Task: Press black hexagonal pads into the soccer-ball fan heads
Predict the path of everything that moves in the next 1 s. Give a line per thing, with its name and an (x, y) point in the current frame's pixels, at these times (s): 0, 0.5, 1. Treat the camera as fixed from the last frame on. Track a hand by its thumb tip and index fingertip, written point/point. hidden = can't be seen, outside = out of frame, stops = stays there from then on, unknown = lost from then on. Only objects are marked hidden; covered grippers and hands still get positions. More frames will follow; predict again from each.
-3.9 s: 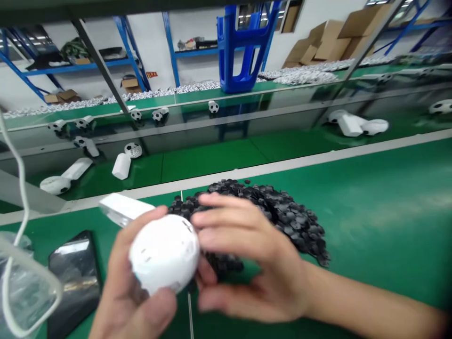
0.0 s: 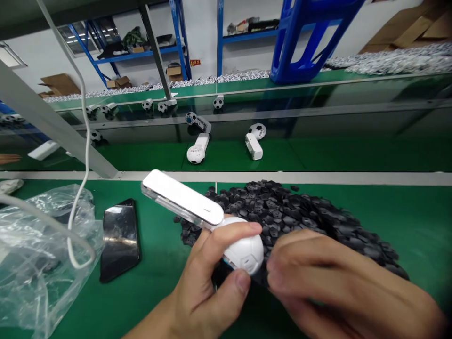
white soccer-ball handheld fan: (215, 225) (212, 228) (215, 236)
left hand: (251, 275)/(263, 231) (251, 277)/(261, 234) (273, 303)/(260, 253)
right hand: (280, 272)/(268, 294) (247, 260)/(262, 262) (232, 279)/(221, 227)

